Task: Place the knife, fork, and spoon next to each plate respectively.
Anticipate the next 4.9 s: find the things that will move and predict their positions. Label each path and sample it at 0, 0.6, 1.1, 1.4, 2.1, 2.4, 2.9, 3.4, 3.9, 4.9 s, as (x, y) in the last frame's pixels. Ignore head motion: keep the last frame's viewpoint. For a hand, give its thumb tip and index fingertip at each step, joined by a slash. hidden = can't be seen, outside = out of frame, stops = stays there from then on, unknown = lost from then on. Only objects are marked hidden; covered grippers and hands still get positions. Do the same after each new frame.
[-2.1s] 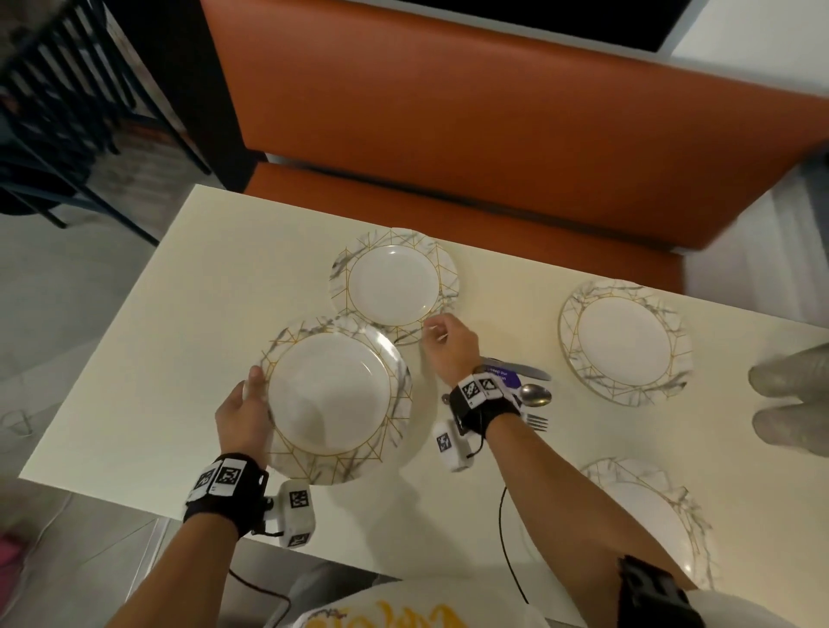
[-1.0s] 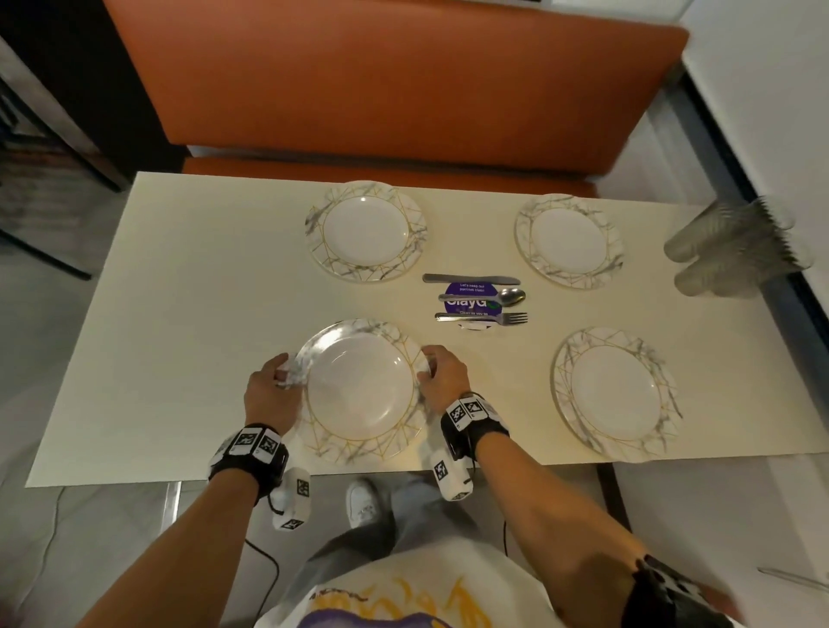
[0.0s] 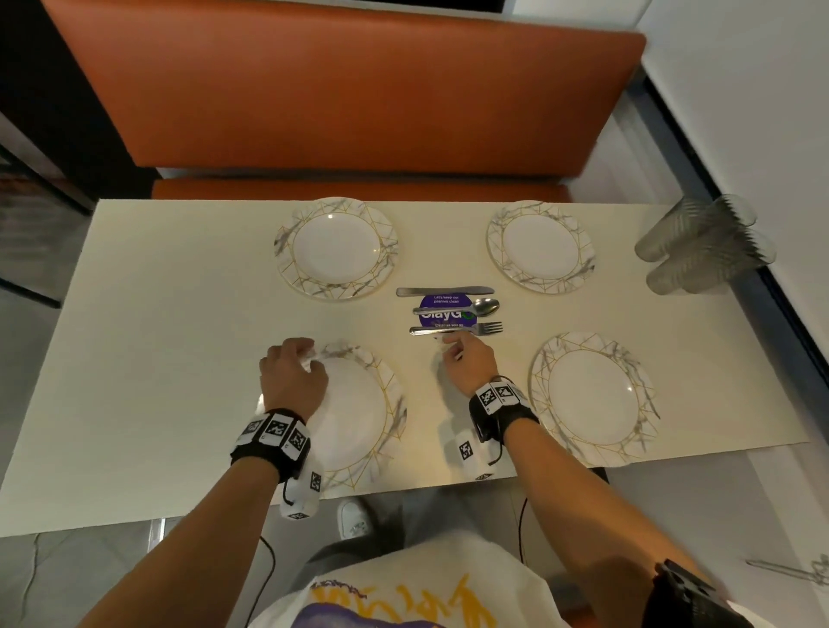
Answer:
silver table knife: hidden hidden hidden hidden hidden hidden (441, 337) (441, 403) (441, 407) (420, 417)
silver table knife (bunch of knives): (444, 291) (449, 287) (448, 292) (450, 290) (444, 261) (441, 279) (386, 323) (373, 357) (377, 356) (381, 358)
left hand: (311, 369)/(311, 349) (431, 289)/(432, 279) (433, 289)/(439, 287) (434, 289)/(439, 287) (444, 278)/(440, 273) (444, 295)/(441, 291) (397, 341)/(393, 338) (375, 376)/(375, 371) (378, 373)/(376, 367) (378, 378)/(384, 376)
right hand: (453, 349)/(445, 343) (474, 286)/(471, 276) (470, 288)/(468, 287) (471, 290)/(469, 282) (469, 253)/(466, 249) (449, 283)/(449, 284) (443, 337)/(439, 342) (436, 404)/(442, 410) (443, 407)/(441, 373) (425, 405)/(422, 376)

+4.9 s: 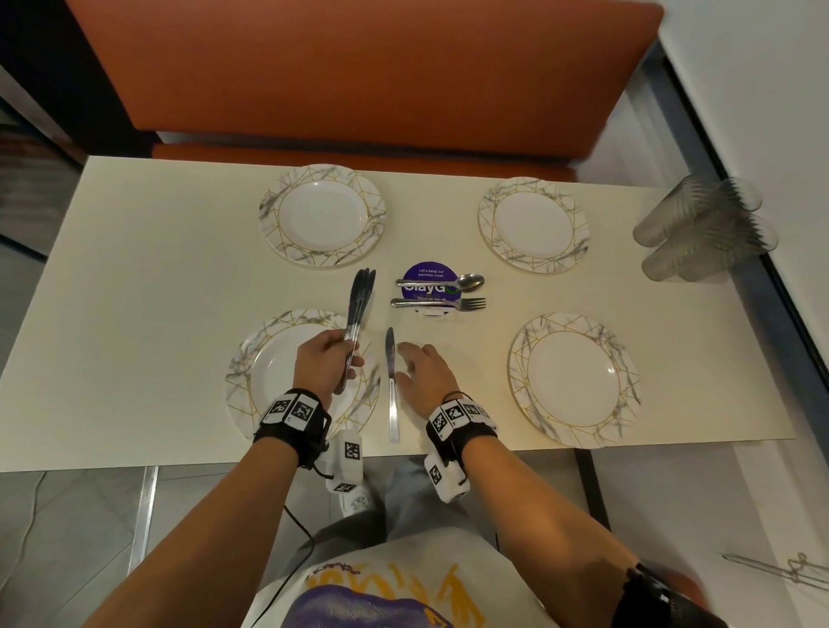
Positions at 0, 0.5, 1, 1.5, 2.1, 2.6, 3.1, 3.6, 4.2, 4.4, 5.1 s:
silver table knife: hidden hidden (626, 315) (646, 377) (642, 382) stops
silver table knife (bunch of knives): (355, 325) (439, 327) (566, 308) (593, 323) (579, 333) (582, 331) (562, 328) (479, 303) (466, 221) (481, 209) (529, 221)
left hand: (350, 344)/(356, 343) (433, 345)/(437, 340) (553, 334)/(562, 330) (580, 348)/(596, 345) (569, 354)/(583, 344) (571, 349)/(583, 346) (546, 346)/(557, 339) (449, 330)/(436, 313) (457, 225)/(452, 213) (474, 220)/(466, 203) (470, 216)/(464, 211)
right hand: (399, 375)/(398, 346) (444, 325)/(441, 324) (629, 313)/(625, 315) (657, 378)/(648, 377) (651, 375)/(638, 351) (658, 357)/(648, 336) (583, 278)/(579, 277) (521, 277)/(516, 274) (479, 248)/(479, 249) (491, 230)/(492, 239) (539, 247)/(535, 243)

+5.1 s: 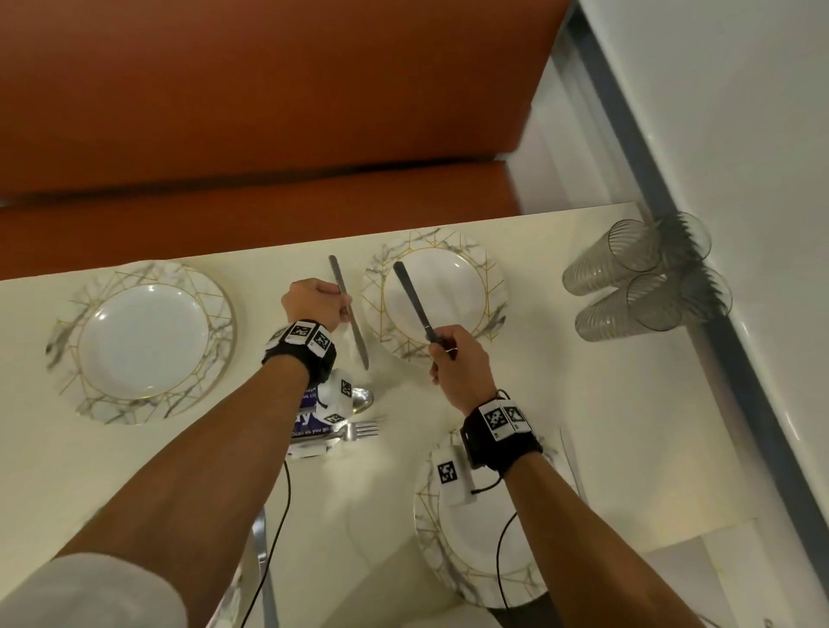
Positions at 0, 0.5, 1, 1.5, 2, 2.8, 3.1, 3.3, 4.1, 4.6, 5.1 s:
silver table knife (bunch of knives): (420, 311) (418, 309) (394, 311) (192, 345) outside (46, 358) stops
silver spoon (bunch of spoons): (350, 401) (350, 401) (350, 401) (350, 401) (350, 401) (350, 401) (350, 401) (350, 401) (326, 403) (337, 390) (314, 378)
left hand: (349, 301)/(342, 296) (348, 298)/(343, 295) (314, 305)/(318, 306) (201, 366)/(192, 350) outside/(6, 372) (51, 354)/(46, 356) (44, 350)/(47, 352) (8, 344)/(11, 343) (285, 412)/(290, 402) (316, 399)/(326, 402) (305, 378)/(321, 383)
right hand: (436, 346)/(430, 341) (432, 345)/(429, 340) (408, 346)/(404, 340) (216, 384)/(220, 379) (90, 444)/(70, 446) (174, 422)/(147, 423) (180, 421)/(154, 422) (187, 419)/(164, 417) (357, 400)/(372, 384) (365, 384)/(365, 387) (328, 324)/(333, 317)

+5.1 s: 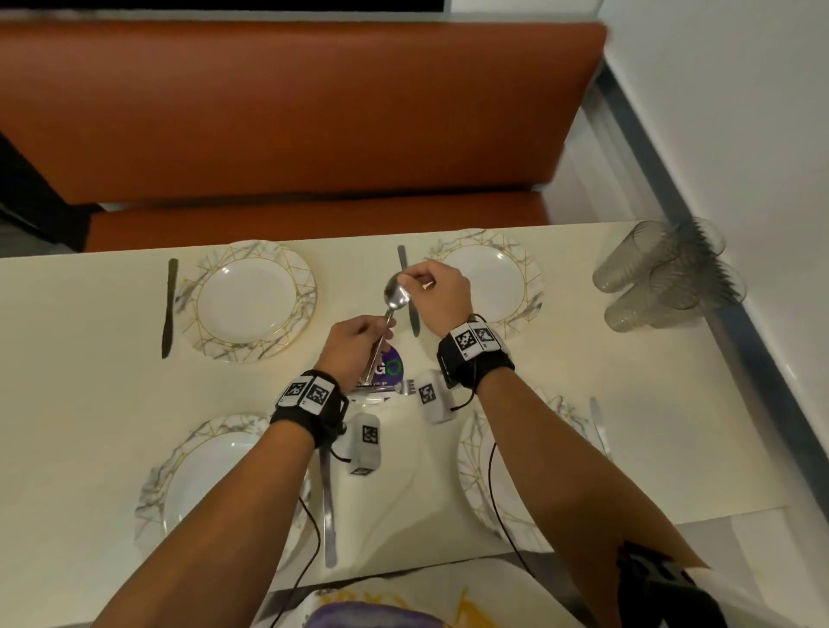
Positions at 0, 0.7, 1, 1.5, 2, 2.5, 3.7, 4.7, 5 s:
silver spoon: hidden (361, 362) (359, 456) (360, 487) (352, 495) stops
silver spoon: hidden hidden hidden hidden hidden hidden (627, 433) (636, 457) (635, 454)
silver spoon (bunch of spoons): (385, 326) (337, 360) (307, 414) (288, 439) (288, 442) (300, 441) (517, 402) (510, 414) (513, 411)
left hand: (381, 321)/(393, 327) (331, 367)/(343, 368) (299, 428)/(307, 429) (271, 461)/(282, 457) (271, 461)/(279, 458) (284, 463)/(292, 466) (544, 421)/(542, 427) (531, 434)/(542, 425) (534, 427)/(546, 424)
right hand: (404, 277)/(406, 274) (361, 348)/(364, 356) (359, 445)/(361, 456) (362, 474)/(365, 481) (353, 486)/(354, 488) (365, 475)/(363, 474) (620, 418)/(619, 423) (637, 448)/(631, 451) (631, 421)/(627, 423)

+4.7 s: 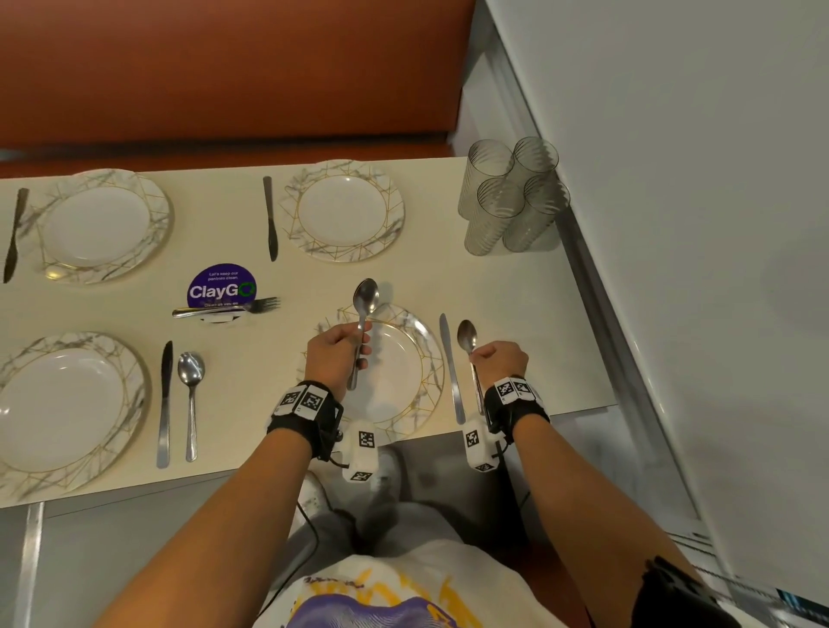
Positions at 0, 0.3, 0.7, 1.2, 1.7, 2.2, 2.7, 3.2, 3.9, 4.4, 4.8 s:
silver spoon: hidden hidden hidden hidden hidden (224, 234) (247, 227) (249, 224) (252, 219) stops
silver spoon (bunch of spoons): (360, 330) (359, 327) (335, 318) (227, 294) (166, 273) (246, 225) (278, 211) (280, 212) (284, 216) (295, 217) (296, 217)
left hand: (356, 338)/(368, 329) (356, 328)/(368, 326) (331, 320)/(347, 321) (215, 313)/(220, 303) (172, 274)/(173, 263) (216, 235)/(219, 227) (249, 222)/(247, 219) (241, 225)/(245, 213) (246, 218)/(248, 206) (271, 222)/(265, 196) (270, 219)/(265, 192)
right hand: (476, 357)/(472, 360) (460, 327)/(457, 329) (348, 272)/(363, 262) (252, 268)/(253, 274) (186, 286)/(195, 287) (260, 244)/(262, 246) (289, 228)/(292, 231) (291, 229)/(294, 233) (296, 232)/(299, 235) (304, 232)/(309, 236) (306, 233)/(310, 236)

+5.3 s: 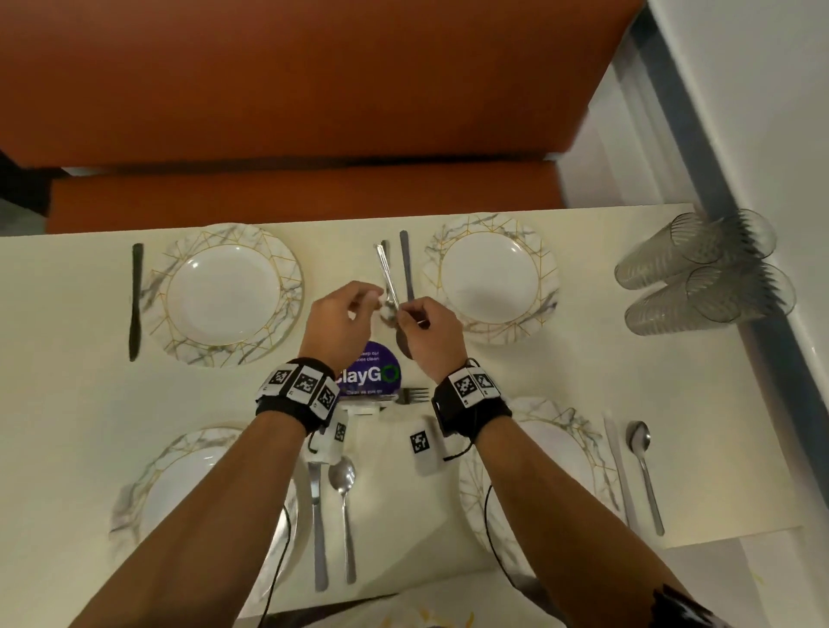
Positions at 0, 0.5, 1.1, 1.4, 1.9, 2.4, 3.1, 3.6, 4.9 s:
silver spoon (bunch of spoons): (394, 297) (205, 330) (105, 324) (109, 319) (113, 313) (114, 306) (110, 299) stops
bunch of silver forks: (385, 398) (385, 398) (385, 398) (385, 398) (385, 398) (385, 398) (385, 398) (375, 395) (280, 405)
left hand: (373, 294)/(381, 293) (200, 339)/(206, 338) (94, 328)/(106, 336) (93, 322)/(101, 321) (97, 320)/(108, 294) (104, 315)/(107, 289) (105, 306)/(113, 289) (325, 387)/(331, 379) (263, 433)/(261, 422)
right hand: (400, 311)/(401, 311) (211, 354)/(209, 350) (192, 375)/(170, 370) (200, 363)/(184, 362) (214, 365)/(198, 364) (233, 379)/(214, 375) (280, 381)/(265, 376) (401, 392)/(410, 373) (276, 397)/(266, 384)

